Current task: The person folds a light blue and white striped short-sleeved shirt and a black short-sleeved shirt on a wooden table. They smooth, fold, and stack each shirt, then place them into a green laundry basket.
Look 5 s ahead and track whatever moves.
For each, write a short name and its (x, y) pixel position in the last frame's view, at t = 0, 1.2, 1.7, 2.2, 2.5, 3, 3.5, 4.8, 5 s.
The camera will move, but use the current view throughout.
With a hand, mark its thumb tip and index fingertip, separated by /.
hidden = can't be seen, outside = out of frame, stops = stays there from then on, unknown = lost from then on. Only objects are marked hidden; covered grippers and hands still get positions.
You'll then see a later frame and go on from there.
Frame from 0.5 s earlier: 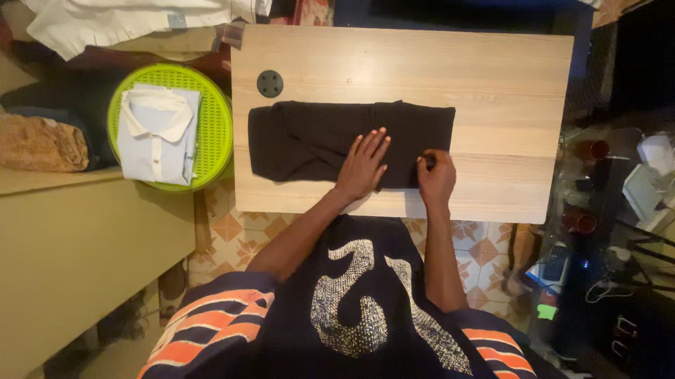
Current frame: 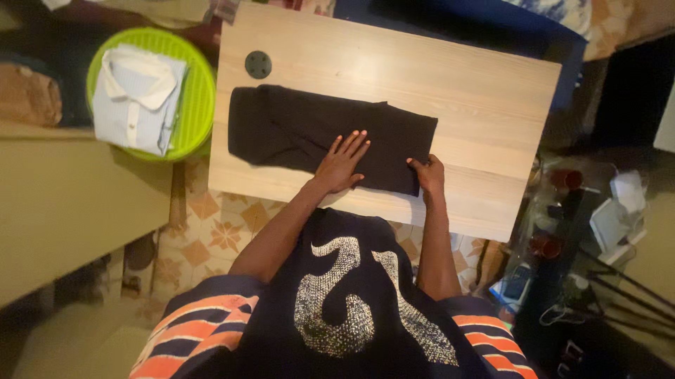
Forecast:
black short-sleeved shirt: (329, 137) (281, 138) (284, 143) (291, 145) (290, 142) (294, 127) (305, 130) (314, 135) (309, 135)
left hand: (364, 178)/(368, 142) (242, 136)/(238, 125) (279, 142)/(275, 120) (279, 140)/(260, 104) (259, 123)/(231, 95) (284, 132)/(279, 118) (261, 118)/(284, 124) (307, 106)/(290, 99) (285, 110)/(274, 100)
right hand: (409, 159)/(417, 158) (325, 155)/(325, 139) (290, 150)/(287, 129) (299, 147)/(324, 116) (312, 137)/(352, 120) (299, 139)/(306, 122) (294, 178)/(279, 146) (321, 113)/(330, 119) (336, 123)/(340, 126)

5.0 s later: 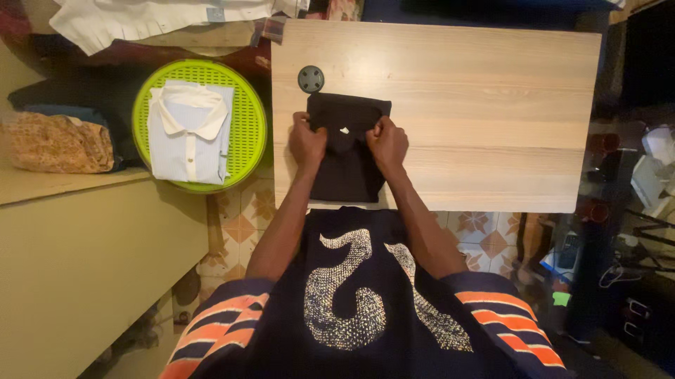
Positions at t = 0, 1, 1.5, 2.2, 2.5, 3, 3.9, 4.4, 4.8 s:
black short-sleeved shirt: (347, 147) (352, 143) (353, 148) (337, 167) (322, 193) (281, 218) (182, 145) (208, 131) (217, 128)
left hand: (320, 128)/(309, 120) (317, 102)/(319, 101) (304, 118)/(298, 112) (310, 176)/(312, 165) (287, 196)/(295, 194) (242, 226)/(253, 219) (127, 159)/(133, 140) (170, 139)/(158, 128) (156, 66)/(148, 52)
right hand: (373, 130)/(379, 133) (400, 117)/(399, 112) (409, 130)/(412, 127) (368, 175)/(363, 169) (354, 199)/(346, 191) (314, 220)/(303, 203) (219, 158)/(214, 136) (244, 143)/(251, 130) (273, 122)/(276, 97)

